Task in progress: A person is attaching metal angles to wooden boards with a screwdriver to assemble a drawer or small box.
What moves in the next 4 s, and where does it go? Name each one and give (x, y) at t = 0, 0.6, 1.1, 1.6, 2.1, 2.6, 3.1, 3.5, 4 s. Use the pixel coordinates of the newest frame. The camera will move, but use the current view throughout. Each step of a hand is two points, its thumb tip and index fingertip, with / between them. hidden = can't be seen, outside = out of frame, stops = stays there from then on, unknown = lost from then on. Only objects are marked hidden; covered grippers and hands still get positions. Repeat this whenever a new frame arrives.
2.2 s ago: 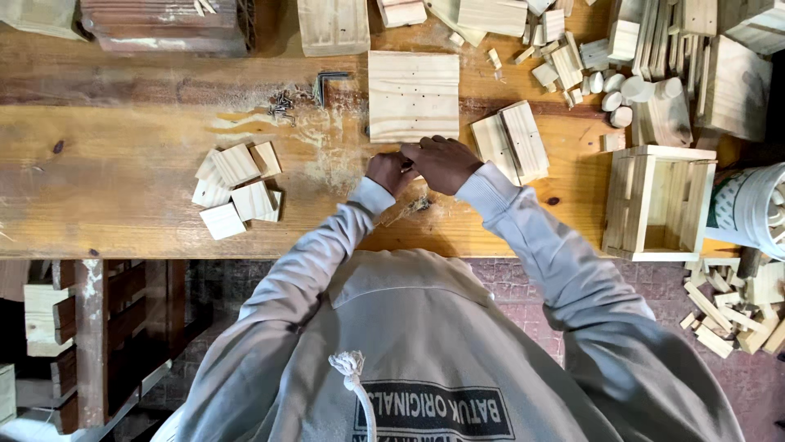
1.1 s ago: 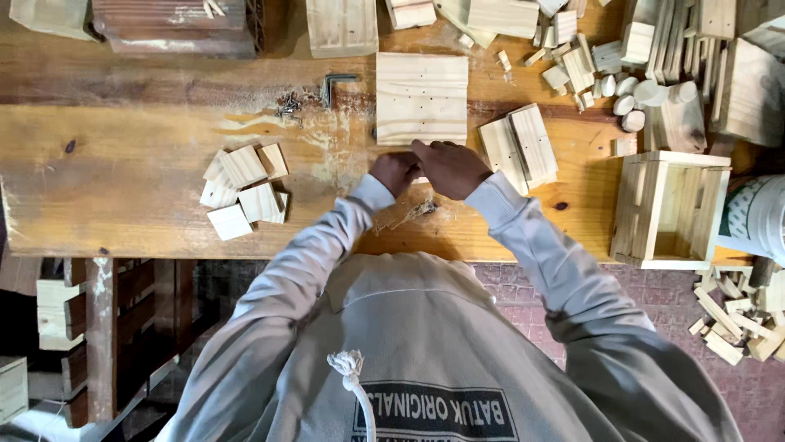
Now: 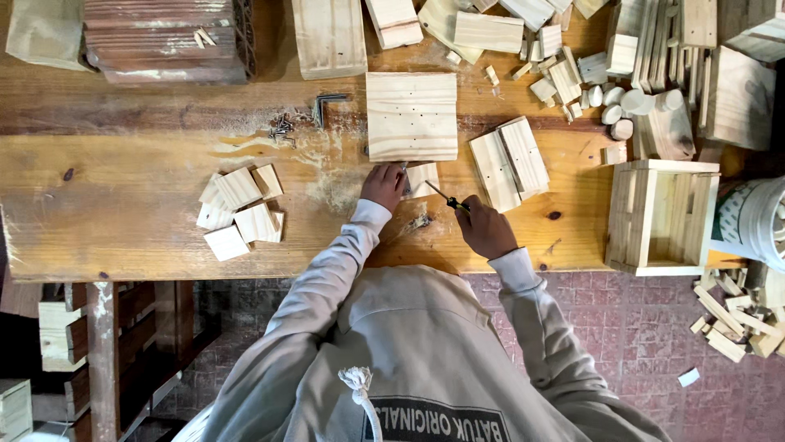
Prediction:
black and yellow screwdriver: (451, 201) (437, 214) (440, 217) (437, 222) (431, 199) (426, 189) (424, 188) stops
small wooden board with metal angle: (407, 182) (405, 182) (408, 181) (405, 192) (389, 162) stops
left hand: (404, 175)/(400, 175) (302, 133)/(297, 130) (401, 198)/(389, 172) (405, 197)/(393, 183) (378, 163)/(376, 159) (383, 161)/(373, 151) (386, 165)/(372, 151) stops
right hand: (459, 211)/(466, 212) (439, 230)/(444, 221) (447, 222)/(443, 234) (441, 229)/(440, 240) (437, 197)/(436, 215) (431, 187)/(432, 208) (425, 190)/(440, 201) (430, 196)/(432, 186) (417, 188)/(425, 200)

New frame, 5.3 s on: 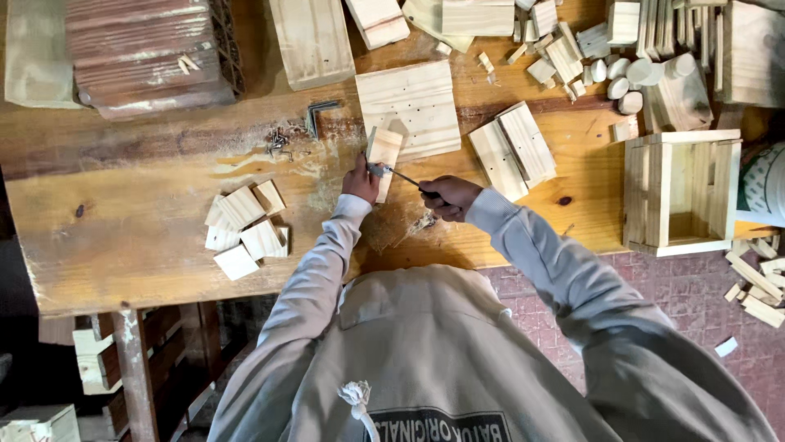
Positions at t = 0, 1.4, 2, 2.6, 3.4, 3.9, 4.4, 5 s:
right hand: (421, 186)/(428, 200) (414, 200)/(425, 195) (424, 191)/(426, 205) (425, 202)/(428, 195) (422, 206)/(430, 195) (422, 201)/(433, 198) (416, 188)/(422, 203) (429, 192)/(432, 179)

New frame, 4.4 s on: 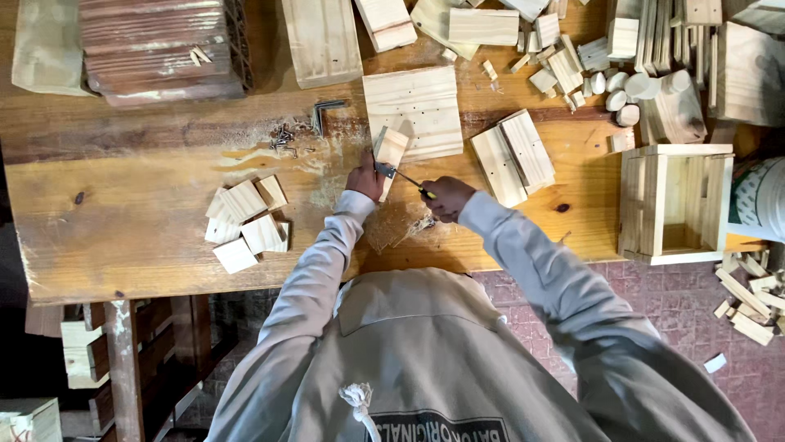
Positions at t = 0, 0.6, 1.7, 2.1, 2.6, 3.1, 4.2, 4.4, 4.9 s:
right hand: (421, 185)/(426, 200) (433, 190)/(437, 178) (428, 192)/(430, 186) (427, 190)/(425, 204) (418, 198)/(432, 197) (427, 185)/(432, 213) (432, 186)/(434, 204) (425, 192)/(440, 197) (425, 183)/(438, 194)

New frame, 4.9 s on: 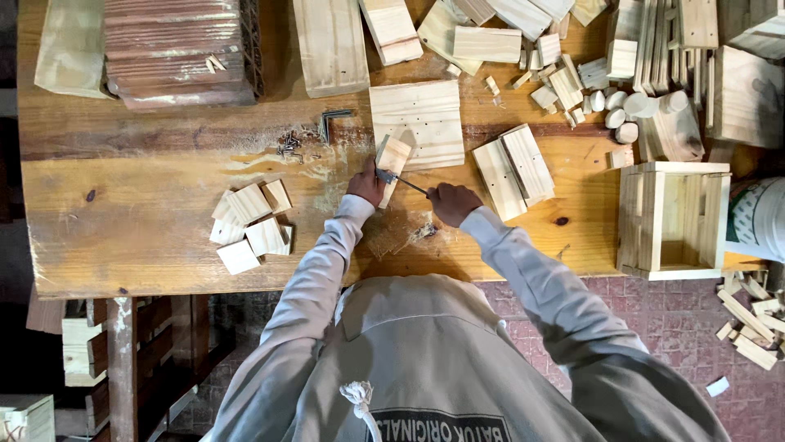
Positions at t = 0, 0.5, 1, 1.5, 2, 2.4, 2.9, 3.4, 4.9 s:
black and yellow screwdriver: (427, 193) (430, 185) (449, 207) (440, 204) (432, 201) (424, 198) (449, 217) stops
small wooden board with metal angle: (389, 171) (388, 171) (388, 172) (387, 174) (388, 173) (387, 172) (399, 168) (396, 169) (412, 213)
left hand: (386, 173)/(373, 156) (388, 172)/(372, 155) (382, 171)/(372, 170) (389, 177)/(373, 170) (387, 175)/(374, 172) (383, 170)/(372, 168) (387, 162)/(387, 160) (381, 157)/(384, 159) (344, 128)/(330, 104)
right hand: (428, 191)/(441, 202) (446, 198)/(439, 186) (453, 215)/(461, 207) (400, 176)/(400, 189) (401, 183)/(402, 181) (411, 220)/(415, 209) (399, 250)/(398, 247) (405, 203)/(393, 207) (412, 226)/(415, 228)

